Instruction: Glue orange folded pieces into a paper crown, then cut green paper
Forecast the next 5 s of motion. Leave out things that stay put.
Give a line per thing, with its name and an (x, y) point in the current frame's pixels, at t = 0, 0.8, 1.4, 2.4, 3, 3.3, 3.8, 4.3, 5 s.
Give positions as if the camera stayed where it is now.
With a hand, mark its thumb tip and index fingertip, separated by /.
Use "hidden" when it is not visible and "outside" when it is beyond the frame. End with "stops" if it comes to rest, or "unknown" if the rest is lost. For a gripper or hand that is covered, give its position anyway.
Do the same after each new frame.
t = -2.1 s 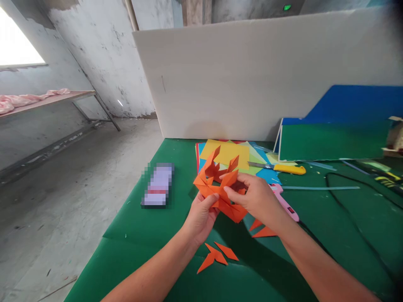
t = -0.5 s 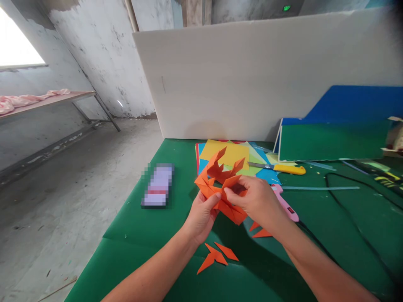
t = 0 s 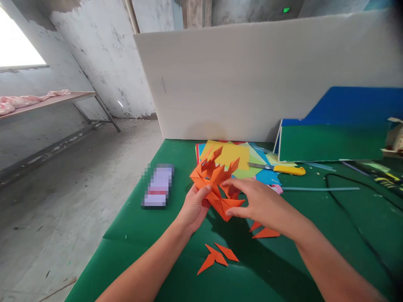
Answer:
pink hot glue gun: (276, 190) (276, 190) (276, 190) (283, 192) (276, 199) (267, 207) (263, 210) stops
small orange folded diamond: (217, 256) (217, 256) (217, 256) (220, 232) (223, 224) (226, 226) (227, 227) (225, 226) (224, 224)
left hand: (213, 184)/(213, 179) (205, 184)/(199, 179) (198, 190)/(196, 183) (222, 236)/(222, 235) (225, 211)/(222, 218) (227, 212)/(224, 215) (227, 211)/(223, 216) (225, 210)/(221, 215) (224, 209)/(221, 215)
right hand: (227, 209)/(223, 187) (225, 199)/(220, 191) (231, 198)/(235, 180) (288, 204)/(287, 201) (275, 215)/(278, 204) (261, 221)/(274, 214) (263, 220)/(273, 218) (266, 220)/(274, 220) (268, 220)/(278, 225)

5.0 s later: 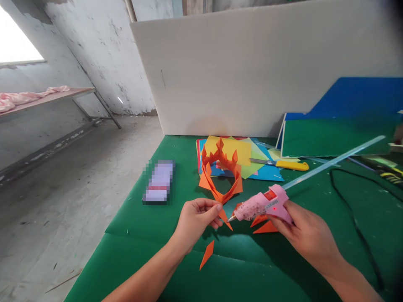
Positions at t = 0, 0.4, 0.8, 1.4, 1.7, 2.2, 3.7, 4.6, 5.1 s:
pink hot glue gun: (266, 206) (267, 206) (268, 206) (296, 182) (299, 186) (294, 192) (295, 196) stops
small orange folded diamond: (225, 219) (223, 217) (222, 214) (217, 205) (216, 203) (212, 201) (230, 207) (227, 189) (225, 192)
left hand: (226, 204)/(222, 210) (224, 202)/(220, 208) (221, 200)/(218, 205) (214, 194)/(215, 194) (211, 193)/(213, 193) (208, 192)/(202, 187) (204, 187)/(208, 194) (212, 194)/(214, 194) (212, 195)/(215, 193)
right hand: (270, 215)/(280, 220) (270, 216)/(281, 220) (271, 217)/(282, 221) (302, 192)/(304, 203) (304, 192)/(307, 203) (304, 193)/(306, 199) (231, 191)/(235, 199) (233, 183)/(233, 188) (231, 185)/(231, 191)

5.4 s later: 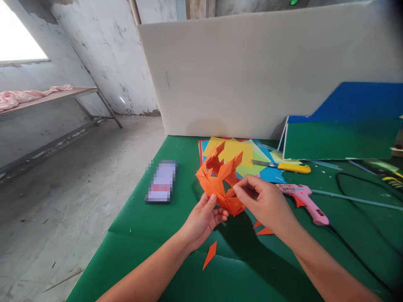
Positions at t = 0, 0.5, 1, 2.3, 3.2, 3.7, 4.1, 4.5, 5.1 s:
right hand: (236, 187)/(236, 192) (235, 188)/(235, 193) (235, 188)/(236, 194) (233, 188)/(234, 193) (233, 189)/(233, 195) (233, 197)/(227, 191) stops

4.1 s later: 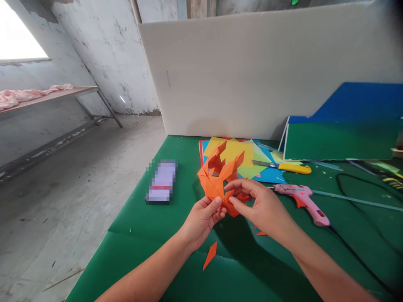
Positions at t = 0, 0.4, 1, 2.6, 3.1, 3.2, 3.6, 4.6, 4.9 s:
orange paper crown: (222, 180) (223, 180) (224, 179) (222, 162) stops
pink hot glue gun: (303, 198) (303, 198) (303, 198) (301, 195) (306, 185) (308, 183) (312, 182) (287, 189) (287, 189)
large orange folded diamond: (262, 233) (262, 233) (262, 233) (262, 233) (283, 225) (290, 235) (292, 230) (249, 193) (249, 192)
large orange folded diamond: (257, 226) (257, 226) (257, 226) (257, 226) (257, 226) (276, 216) stops
left hand: (222, 198)/(222, 199) (222, 198)/(223, 200) (223, 198)/(223, 200) (204, 199)/(197, 199) (283, 254)/(297, 240) (281, 250)/(292, 243) (280, 249)/(294, 227) (249, 183)/(248, 192) (248, 183)/(246, 192)
right hand: (234, 198)/(226, 191) (234, 198)/(226, 191) (234, 200)/(225, 191) (300, 203)/(310, 203) unknown

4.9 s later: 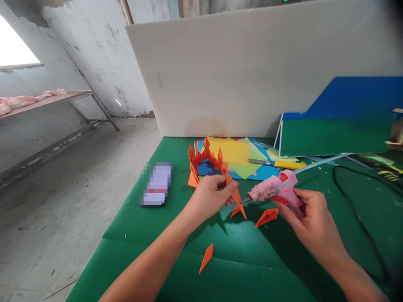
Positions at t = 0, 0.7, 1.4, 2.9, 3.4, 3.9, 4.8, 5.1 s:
large orange folded diamond: (236, 195) (235, 194) (234, 192) (236, 194) (238, 197) (235, 188) (226, 196) (224, 210)
left hand: (238, 184)/(237, 194) (238, 184)/(238, 192) (236, 179)/(234, 189) (237, 181)/(237, 190) (240, 183)/(239, 194) (235, 173)/(234, 184) (227, 188)/(220, 183) (225, 204)/(220, 204)

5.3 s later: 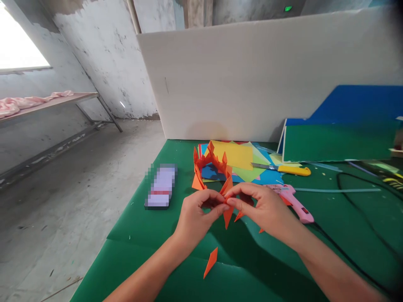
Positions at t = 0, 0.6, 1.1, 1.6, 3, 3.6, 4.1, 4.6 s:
orange paper crown: (212, 171) (211, 176) (216, 171) (219, 180) (220, 184) stops
large orange folded diamond: (228, 212) (232, 196) (241, 190) (246, 180) (232, 180) (231, 180) (232, 178) (234, 181)
left hand: (229, 205)/(225, 204) (210, 204)/(208, 206) (214, 195)/(211, 193) (213, 192)/(211, 188) (217, 193)/(212, 189) (216, 192)/(213, 187) (216, 193)/(213, 187) (218, 195)/(215, 185)
right hand: (229, 196)/(227, 201) (229, 180)/(229, 185) (240, 170)/(237, 177) (252, 162)/(250, 166) (236, 169)/(240, 174) (236, 170)/(239, 175) (225, 188)/(228, 175) (226, 189)/(230, 176)

